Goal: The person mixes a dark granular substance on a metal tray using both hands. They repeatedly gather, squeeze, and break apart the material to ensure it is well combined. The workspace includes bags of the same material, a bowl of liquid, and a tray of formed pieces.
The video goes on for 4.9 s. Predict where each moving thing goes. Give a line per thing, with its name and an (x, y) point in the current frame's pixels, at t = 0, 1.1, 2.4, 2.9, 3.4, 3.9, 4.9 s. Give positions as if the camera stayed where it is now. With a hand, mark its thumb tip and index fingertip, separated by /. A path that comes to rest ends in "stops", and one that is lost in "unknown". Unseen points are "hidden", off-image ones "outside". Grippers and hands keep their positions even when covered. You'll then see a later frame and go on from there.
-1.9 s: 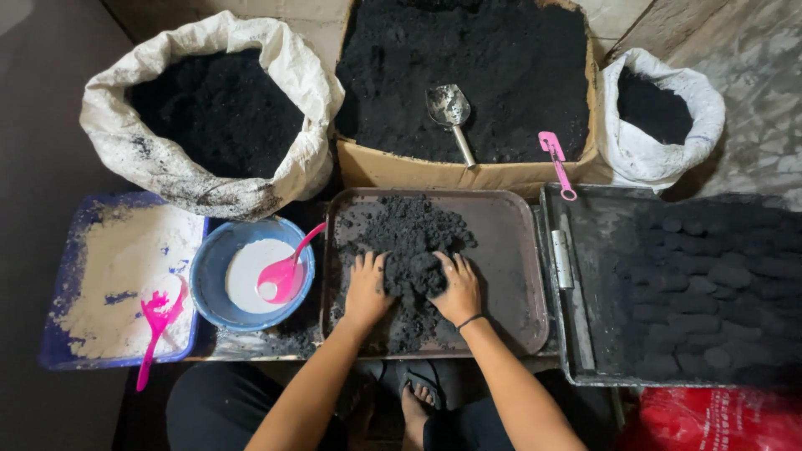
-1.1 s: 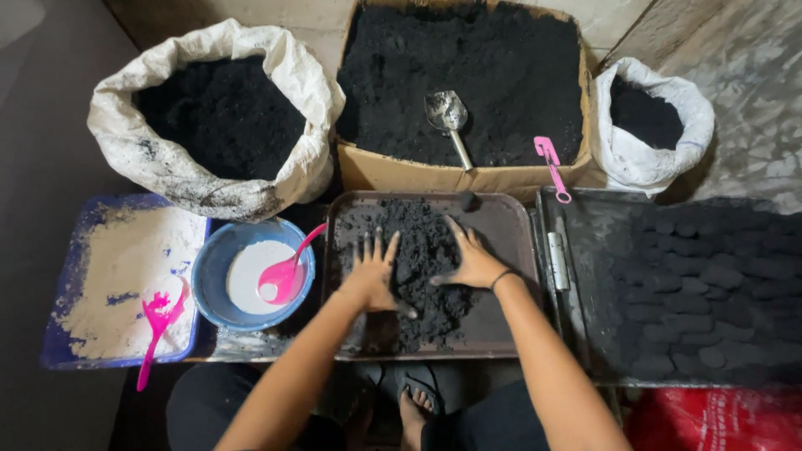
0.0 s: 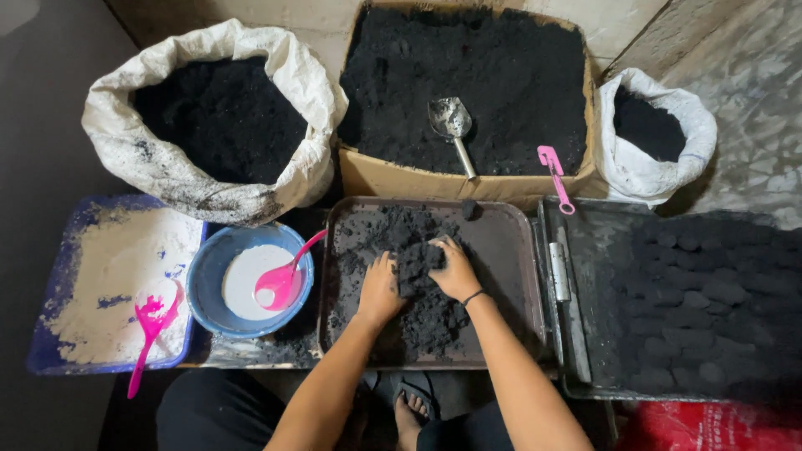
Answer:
left hand: (406, 295)/(397, 254) (425, 283)/(407, 240) (397, 259)/(399, 256) (394, 262)/(399, 253) (412, 287)/(407, 250) (425, 304)/(403, 256) (421, 282)/(412, 245)
right hand: (434, 273)/(429, 246) (421, 278)/(424, 241) (441, 267)/(430, 244) (451, 267)/(437, 250) (419, 287)/(425, 246) (464, 243)/(467, 217) (440, 275)/(434, 259)

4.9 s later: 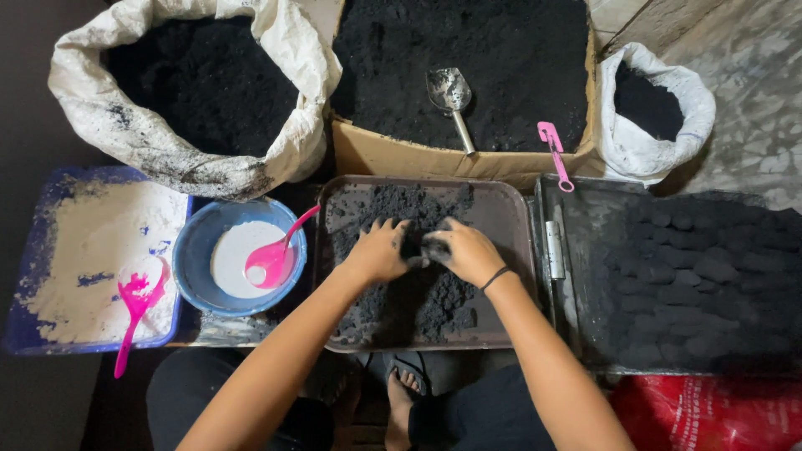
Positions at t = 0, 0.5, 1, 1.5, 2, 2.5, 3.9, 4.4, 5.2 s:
pile of black charcoal mixture: (412, 257) (417, 253) (413, 263) (413, 267) (416, 273) (408, 267) stops
left hand: (418, 262)/(408, 224) (420, 239)/(421, 227) (395, 229)/(401, 210) (397, 238)/(397, 212) (404, 266)/(408, 223) (430, 318)/(418, 266) (392, 271)/(401, 254) (385, 249)/(394, 231) (385, 255)/(386, 226)
right hand: (438, 255)/(432, 238) (456, 227)/(451, 200) (444, 235)/(445, 227) (453, 234)/(440, 213) (450, 274)/(449, 236) (463, 291)/(462, 272) (419, 276)/(412, 244) (431, 259)/(426, 235) (439, 254)/(434, 228)

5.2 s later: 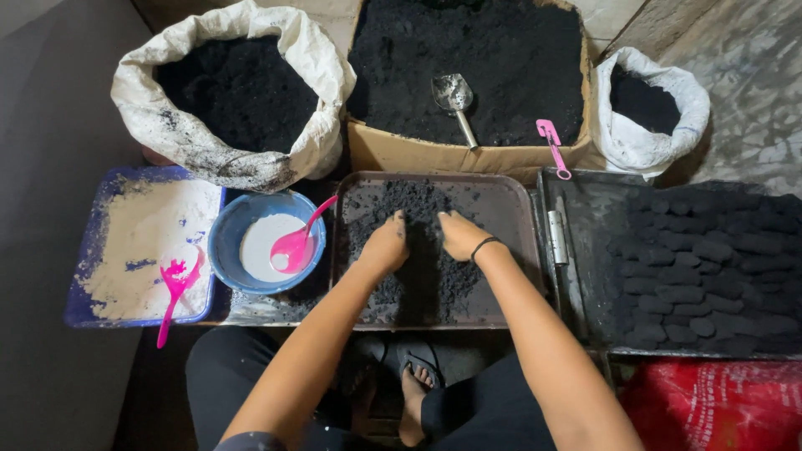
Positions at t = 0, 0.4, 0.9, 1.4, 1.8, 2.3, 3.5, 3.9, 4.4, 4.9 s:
left hand: (397, 241)/(398, 215) (394, 232)/(396, 227) (395, 258)/(401, 218) (409, 299)/(391, 239) (384, 328)/(387, 249) (390, 280)/(398, 245) (405, 310)/(382, 244) (390, 283)/(394, 241) (391, 238)/(394, 230) (403, 232)/(408, 224)
right hand: (446, 235)/(441, 213) (445, 227)/(446, 229) (445, 231)/(443, 205) (437, 226)/(435, 216) (441, 223)/(437, 220) (432, 237)/(424, 235) (420, 303)/(416, 252) (435, 276)/(426, 253) (434, 237)/(435, 215) (431, 237)/(432, 219)

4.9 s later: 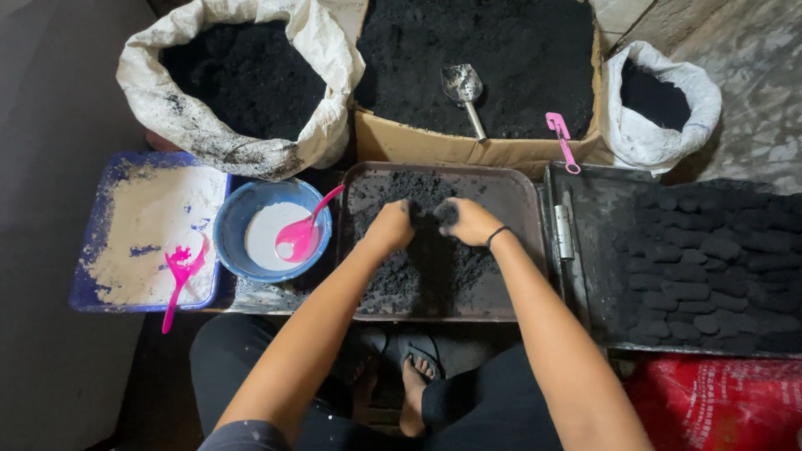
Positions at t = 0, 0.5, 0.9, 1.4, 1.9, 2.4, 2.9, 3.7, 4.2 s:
left hand: (410, 222)/(414, 215) (412, 222)/(410, 218) (429, 219)/(427, 214) (408, 237)/(401, 235) (390, 272)/(402, 259) (393, 235)/(398, 226) (406, 221)/(407, 220) (425, 219)/(421, 203) (410, 313)/(383, 242)
right hand: (438, 228)/(440, 210) (447, 218)/(447, 203) (451, 217)/(449, 200) (445, 213)/(441, 201) (431, 266)/(417, 253) (451, 219)/(453, 206) (455, 217)/(450, 201) (455, 214)/(450, 198) (457, 266)/(472, 226)

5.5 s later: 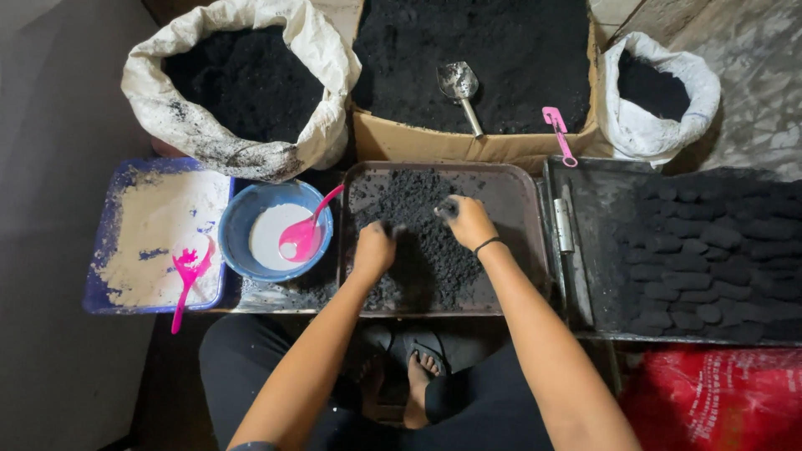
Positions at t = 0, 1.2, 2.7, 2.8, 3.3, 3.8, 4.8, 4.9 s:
left hand: (392, 231)/(389, 234) (410, 215)/(408, 215) (408, 260)/(411, 248) (422, 228)/(413, 222) (424, 215)/(421, 217) (410, 219)/(409, 220) (383, 303)/(379, 243) (378, 275)/(382, 240)
right hand: (447, 209)/(448, 203) (450, 211)/(451, 201) (495, 231)/(499, 233) (490, 232)/(494, 235) (461, 254)/(480, 235) (474, 246)/(476, 239) (439, 213)/(444, 195) (446, 213)/(443, 196)

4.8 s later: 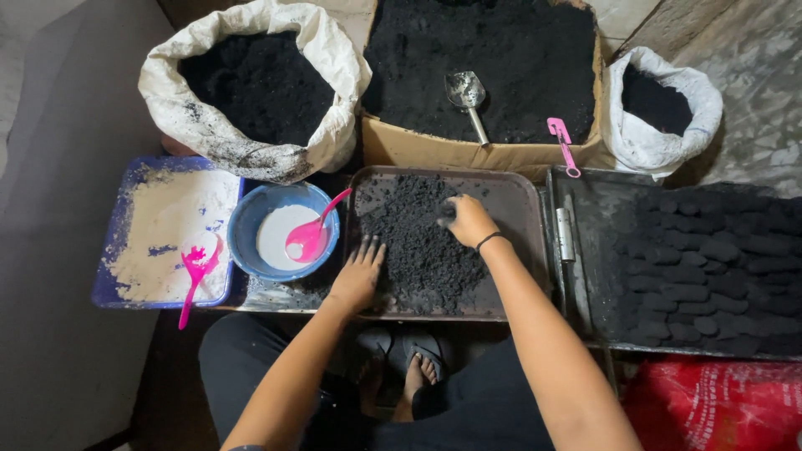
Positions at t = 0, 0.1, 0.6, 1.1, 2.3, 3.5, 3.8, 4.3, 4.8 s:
left hand: (385, 304)/(383, 246) (382, 276)/(386, 243) (378, 269)/(389, 253) (381, 256)/(379, 249) (431, 234)/(402, 201) (407, 226)/(407, 223) (409, 224)/(410, 221) (413, 215)/(414, 215) (417, 216)/(416, 216)

